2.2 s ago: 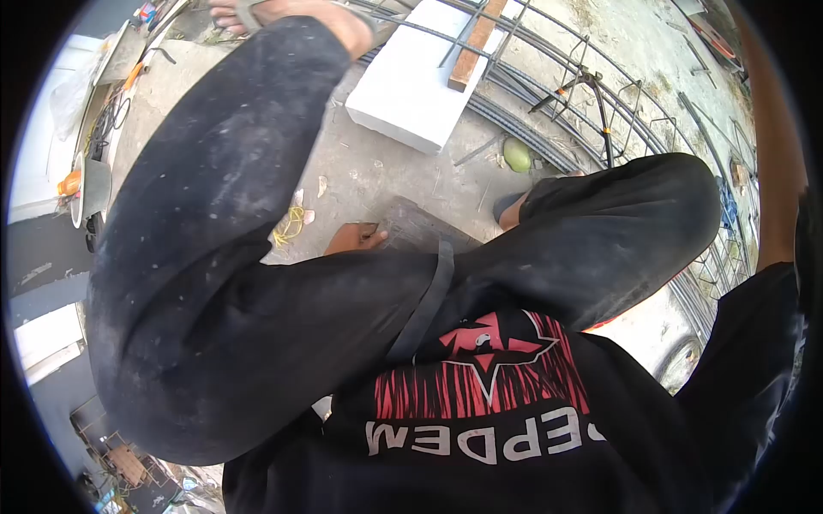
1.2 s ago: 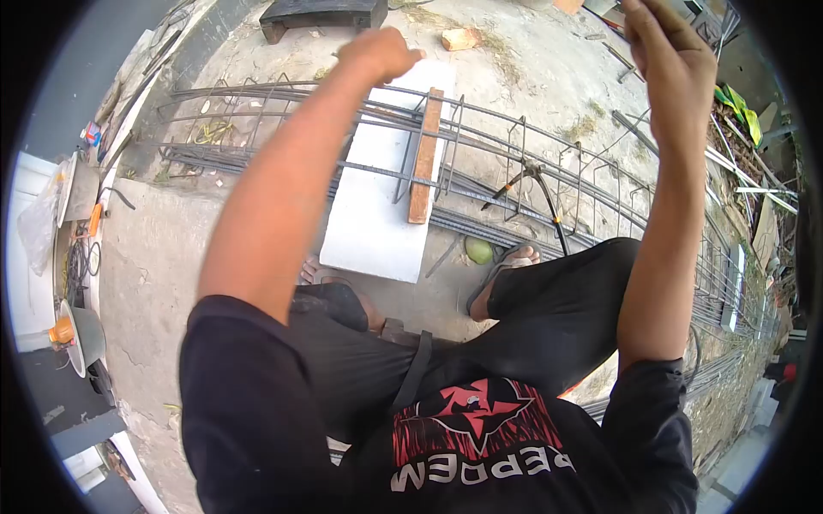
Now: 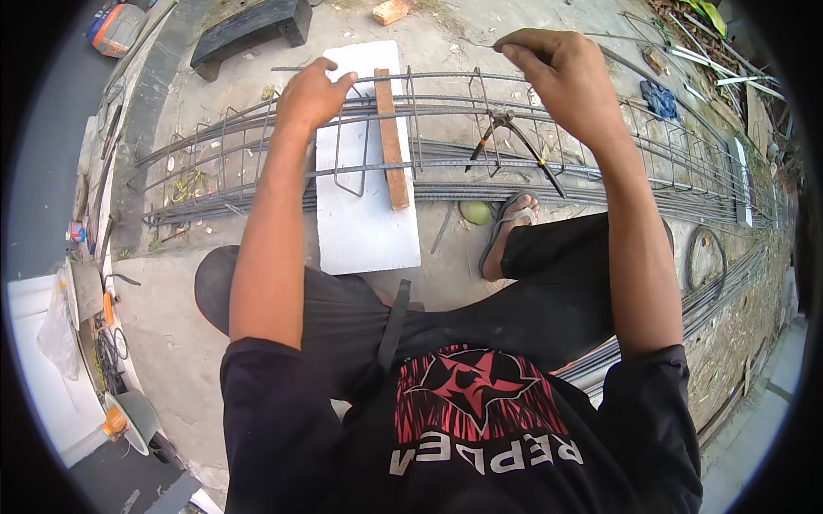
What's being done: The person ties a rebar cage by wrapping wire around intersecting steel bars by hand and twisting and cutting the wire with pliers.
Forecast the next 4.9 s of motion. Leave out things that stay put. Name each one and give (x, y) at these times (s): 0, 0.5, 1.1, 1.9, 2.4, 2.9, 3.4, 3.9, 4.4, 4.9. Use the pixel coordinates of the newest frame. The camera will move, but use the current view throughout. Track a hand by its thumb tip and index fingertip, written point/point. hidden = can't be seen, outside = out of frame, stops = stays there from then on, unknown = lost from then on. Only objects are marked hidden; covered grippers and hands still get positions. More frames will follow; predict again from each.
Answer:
thin piece of tie wire: (481, 45) (435, 105) (467, 90) (472, 101) (417, 77) (437, 158) (427, 204) (421, 186) (419, 176) (420, 174)
left hand: (355, 75)/(332, 75) (411, 117)/(390, 130) (415, 163)/(408, 159) (419, 144)/(404, 137) (410, 63)/(402, 70) (438, 89)/(417, 80) (427, 156)/(399, 165) (429, 160)/(396, 157) (428, 157)/(408, 159) (427, 156)/(399, 161)
right hand: (514, 48)/(508, 43) (456, 110)/(447, 114) (486, 101)/(477, 103) (488, 112)/(483, 113) (448, 89)/(430, 85) (454, 171)/(439, 168) (436, 206)/(431, 206) (424, 197)/(418, 193) (420, 192)/(415, 187) (424, 192)/(423, 187)

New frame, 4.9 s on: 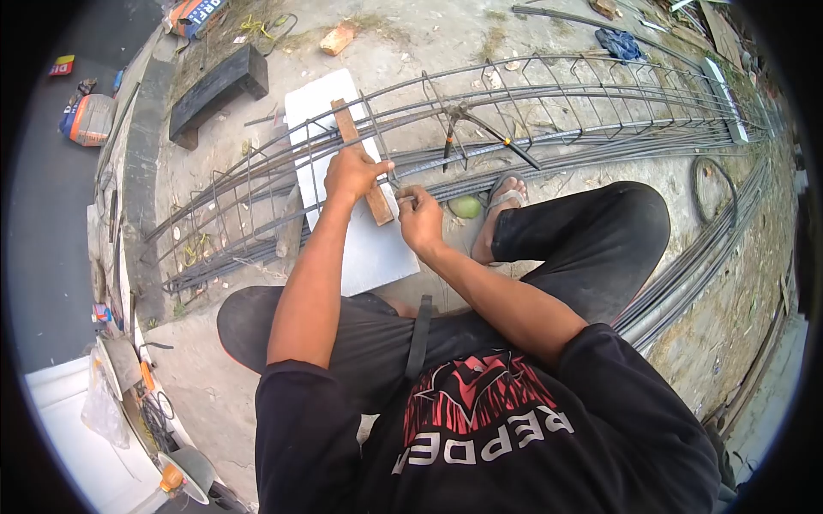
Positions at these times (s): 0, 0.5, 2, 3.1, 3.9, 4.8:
left hand: (394, 168)/(370, 180) (393, 169)/(367, 182) (389, 169)/(381, 180) (382, 174)/(378, 175) (382, 181)/(376, 179) (376, 176)/(372, 177)
right hand: (402, 202)/(400, 197) (402, 200)/(400, 196) (401, 206)/(402, 184) (402, 162)/(403, 156) (403, 168)/(399, 167) (404, 197)/(394, 183)

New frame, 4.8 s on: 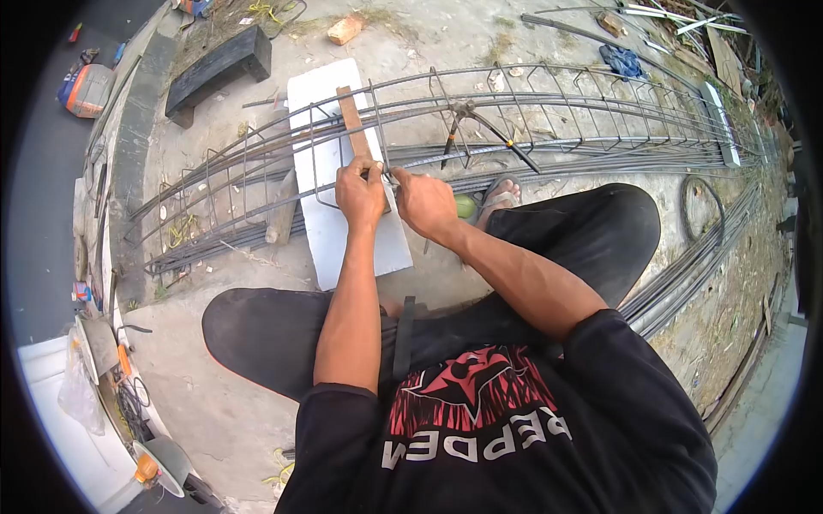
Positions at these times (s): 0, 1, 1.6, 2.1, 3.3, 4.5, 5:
left hand: (378, 166)/(374, 166) (385, 177)/(382, 168) (385, 176)/(385, 171) (384, 177)/(386, 172) (382, 187)/(374, 167) (388, 181)/(376, 163) (387, 175)/(373, 162)
right hand: (406, 188)/(397, 174) (403, 157)/(398, 156) (393, 152)/(395, 148) (405, 160)/(410, 163) (388, 186)/(393, 187) (408, 158)/(410, 160) (389, 157)/(392, 158)

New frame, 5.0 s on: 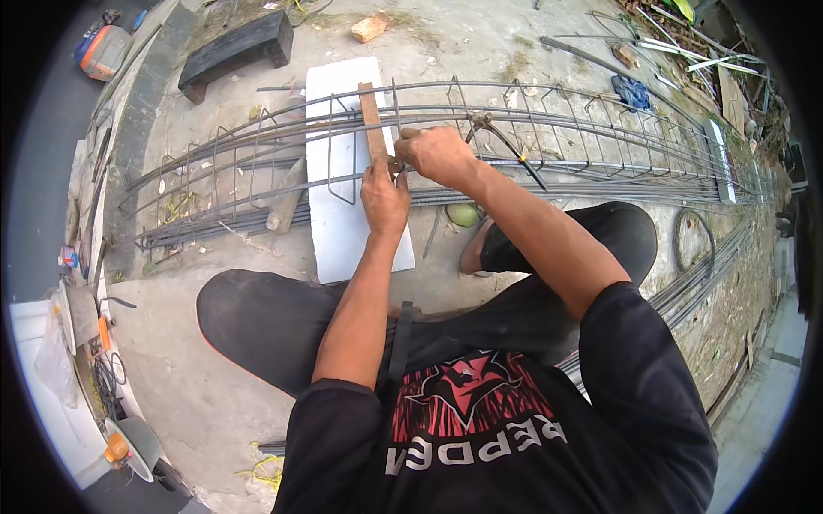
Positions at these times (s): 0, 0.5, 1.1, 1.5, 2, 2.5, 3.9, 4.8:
black pliers with orange bands: (490, 134) (490, 134) (480, 131) (514, 44) (559, 26) (466, 118) (416, 191) (429, 179)
thin piece of tie wire: (399, 164) (405, 179) (405, 172) (405, 172) (405, 172) (405, 172) (410, 178) (413, 177)
left hand: (402, 174)/(391, 159) (400, 175)/(392, 161) (327, 118)/(309, 101) (355, 23)/(336, 16) (414, 87)/(399, 74) (405, 88)/(393, 80) stops
right hand: (408, 156)/(410, 157) (415, 186)/(422, 192) (499, 148)/(499, 144) (510, 26)/(510, 30) outside (472, 133)/(478, 131) (421, 212)/(439, 192) (446, 194)/(450, 168)

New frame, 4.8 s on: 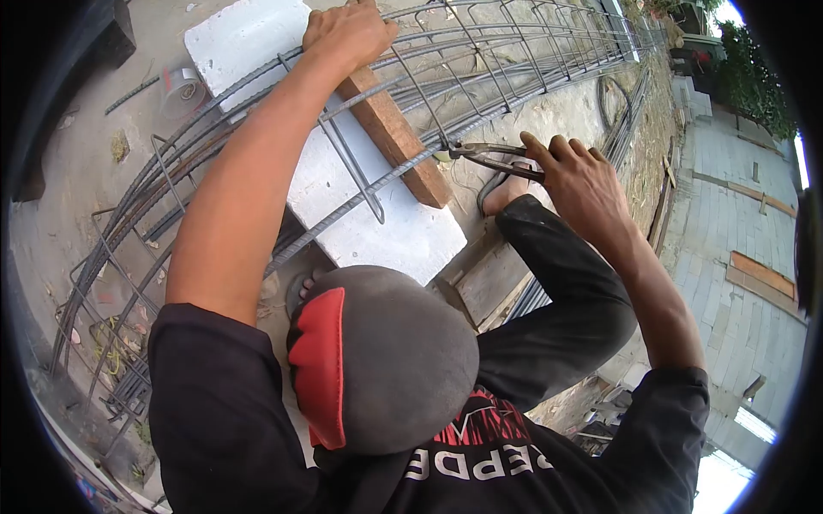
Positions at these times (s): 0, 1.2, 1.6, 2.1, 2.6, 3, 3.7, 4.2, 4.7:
black pliers with orange bands: (495, 157) (500, 156) (499, 135) (502, 180) (498, 152) (500, 150) (496, 173) (497, 157) (501, 154)
right hand: (540, 180)/(527, 143) (554, 179)/(537, 141) (534, 136)/(538, 121) (524, 228)/(522, 209) (550, 164)/(535, 137) (534, 158)/(529, 145) (519, 221)/(525, 206) (525, 185)/(542, 174) (546, 179)/(536, 147)

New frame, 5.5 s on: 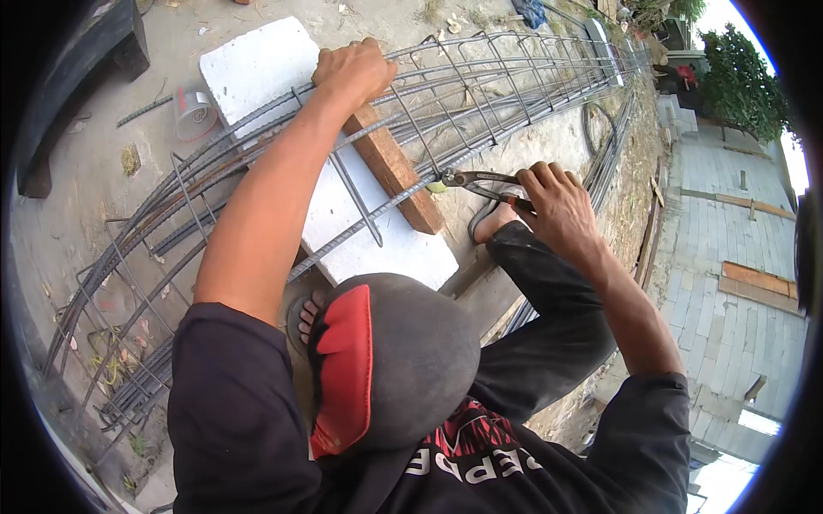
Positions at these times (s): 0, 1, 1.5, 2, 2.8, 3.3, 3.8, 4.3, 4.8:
black pliers with orange bands: (489, 185) (489, 173) (469, 180) (490, 103) (503, 125) stops
left hand: (390, 64)/(364, 54) (482, 173)/(467, 184) (211, 127)/(235, 135) (287, 197)/(264, 182) (289, 189)/(281, 179) (287, 182)/(276, 177) (294, 162)/(288, 176) (304, 157)/(306, 200) (227, 133)/(252, 163)
right hand: (516, 206)/(522, 176) (515, 224)/(511, 196) (489, 202)/(467, 185) (486, 139)/(505, 114) (427, 159)/(429, 144) (416, 154)/(434, 171) (413, 162)/(432, 170) (420, 164)/(429, 164) (423, 206)/(433, 181)

